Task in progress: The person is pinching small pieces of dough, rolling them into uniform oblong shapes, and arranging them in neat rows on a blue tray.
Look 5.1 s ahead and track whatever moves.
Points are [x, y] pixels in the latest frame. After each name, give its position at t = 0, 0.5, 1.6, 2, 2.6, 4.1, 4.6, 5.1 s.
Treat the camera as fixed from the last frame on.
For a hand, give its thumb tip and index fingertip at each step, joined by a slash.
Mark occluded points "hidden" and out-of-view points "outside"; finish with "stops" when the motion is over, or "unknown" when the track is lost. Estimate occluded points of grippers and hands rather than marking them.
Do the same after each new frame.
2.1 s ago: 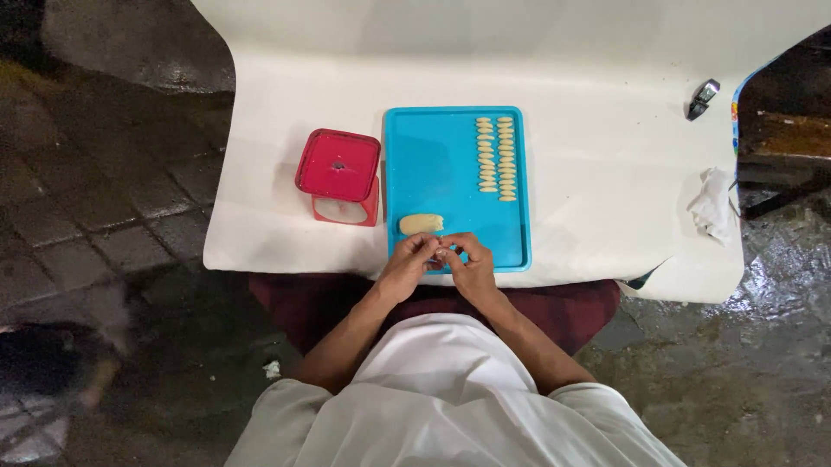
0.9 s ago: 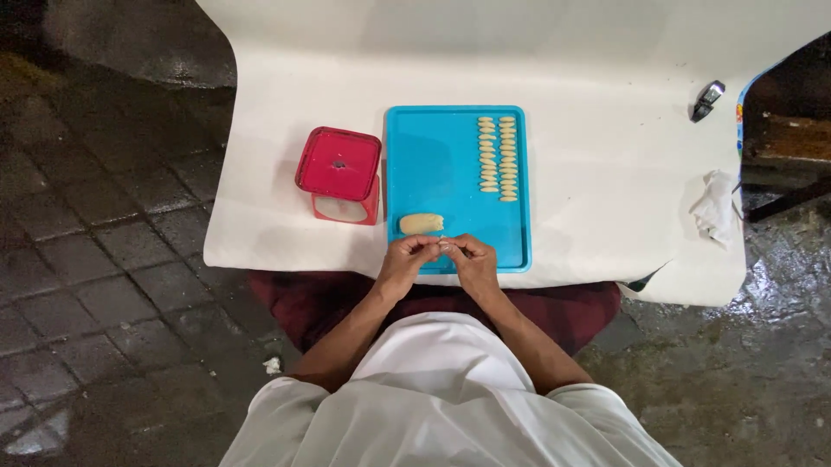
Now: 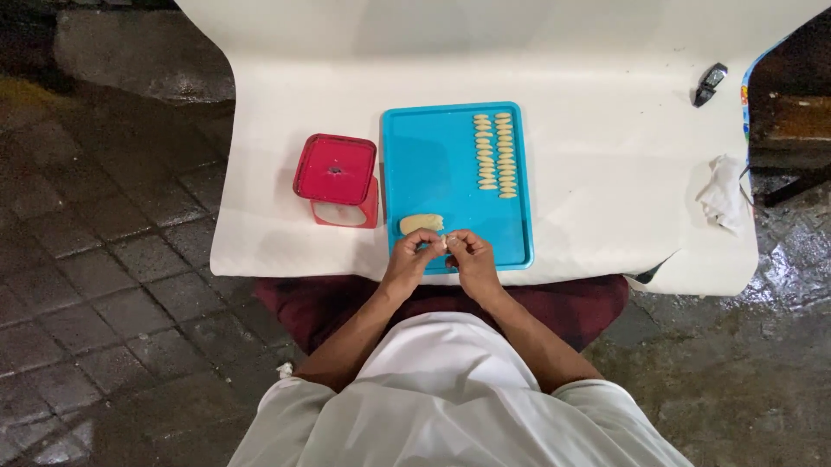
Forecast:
right hand: [452, 236]/[448, 242] [434, 247]/[441, 236] [446, 245]/[438, 240] [446, 245]/[438, 232] [444, 243]/[440, 240] [440, 249]/[442, 249] [449, 241]/[442, 253] [443, 247]/[447, 239]

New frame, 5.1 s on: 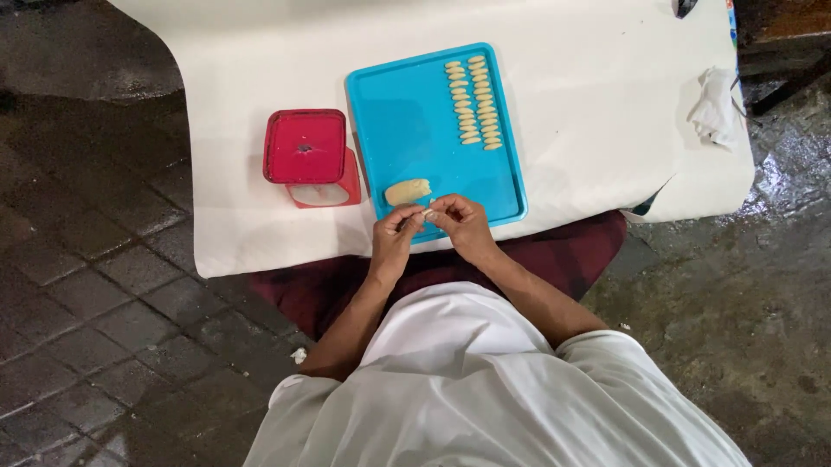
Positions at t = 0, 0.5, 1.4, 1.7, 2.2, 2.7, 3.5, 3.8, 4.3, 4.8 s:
left hand: [421, 215]/[424, 208] [424, 215]/[432, 202] [424, 212]/[433, 222] [418, 213]/[429, 223] [424, 212]/[426, 213] [429, 209]/[437, 208] [424, 204]/[438, 208] [423, 202]/[421, 200] stops
right hand: [427, 216]/[430, 207] [426, 215]/[424, 219] [435, 212]/[422, 209] [429, 216]/[422, 215] [430, 213]/[428, 208] [433, 213]/[432, 231] [436, 206]/[423, 211] [420, 216]/[413, 195] [429, 208]/[418, 199] [426, 217]/[415, 205]

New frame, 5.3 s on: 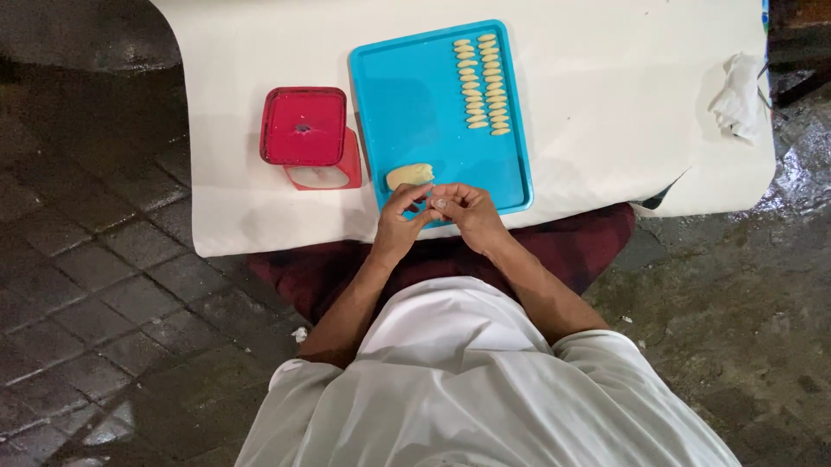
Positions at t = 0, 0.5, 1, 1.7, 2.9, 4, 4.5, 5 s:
small oblong dough piece: [430, 202] [429, 197] [423, 197] [429, 200] [430, 196] [435, 171] [434, 174] hidden
left hand: [442, 212]/[432, 182] [425, 198]/[425, 192] [424, 199]/[428, 188] [429, 201]/[433, 191] [423, 197]/[426, 187] [430, 173]/[434, 148] [429, 171]/[434, 172] [429, 182]/[435, 167]
right hand: [437, 201]/[433, 191] [427, 200]/[426, 195] [430, 198]/[430, 194] [436, 194]/[436, 196] [430, 196]/[429, 193] [446, 170]/[437, 163] [431, 180]/[434, 172] [455, 170]/[449, 159]

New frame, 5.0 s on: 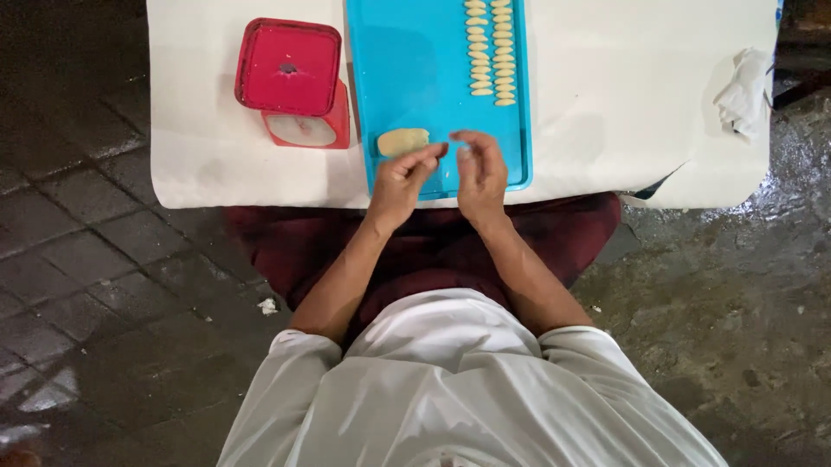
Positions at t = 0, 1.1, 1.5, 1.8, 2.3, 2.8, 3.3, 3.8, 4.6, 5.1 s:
small oblong dough piece: hidden [426, 159] [424, 155] [422, 152] [459, 126] [478, 88] [481, 90] stops
left hand: [433, 159]/[440, 143] [377, 115]/[432, 82] [389, 124]/[415, 92] [377, 111]/[427, 80] [360, 131]/[399, 94] [333, 158]/[368, 122] [334, 160]/[369, 125] [409, 142]/[408, 121] [415, 135]/[415, 117] [417, 138]/[417, 122]
right hand: [464, 148]/[458, 135] [479, 114]/[475, 64] [396, 121]/[406, 73] [470, 103]/[457, 81] [464, 136]/[467, 124] [482, 88]/[484, 87] [482, 90]/[487, 87] [430, 153]/[432, 142] [430, 128]/[423, 119] [452, 132]/[446, 131]

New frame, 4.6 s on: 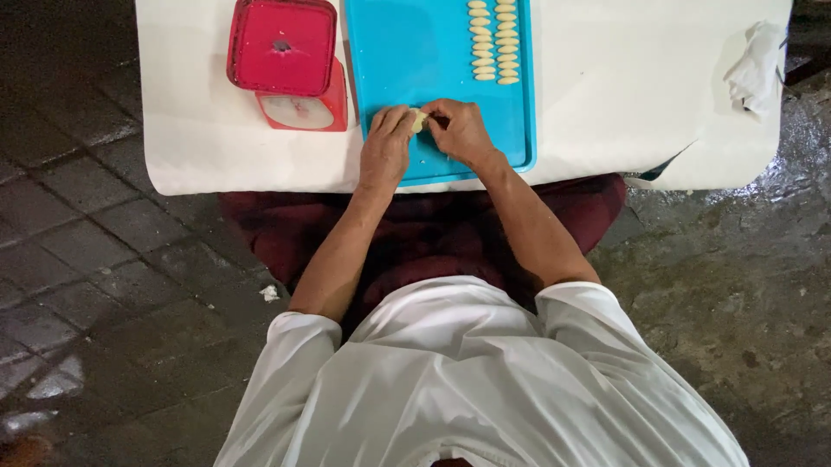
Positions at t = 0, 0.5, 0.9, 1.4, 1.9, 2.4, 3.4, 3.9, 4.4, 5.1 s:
small irregular dough lump: hidden hidden hidden [446, 125] [448, 135] [436, 138] [286, 88] stops
tiny dough bit: hidden hidden hidden hidden hidden hidden hidden hidden [434, 146] [279, 79]
left hand: [415, 127]/[416, 108] [417, 130]/[417, 113] [415, 130]/[418, 114] [429, 135]/[427, 107] [437, 141]/[444, 118] [431, 137]/[432, 125] [288, 88]/[281, 73] [374, 146]/[371, 132] [423, 157]/[423, 137] [281, 80]/[283, 81]
right hand: [431, 119]/[424, 110] [453, 124]/[447, 123] [450, 153]/[440, 148] [445, 125]/[448, 120] [444, 131]/[446, 118] [433, 143]/[433, 131] [432, 136]/[429, 118] [432, 126]/[432, 115] [433, 147]/[430, 143] [434, 152]/[423, 152]

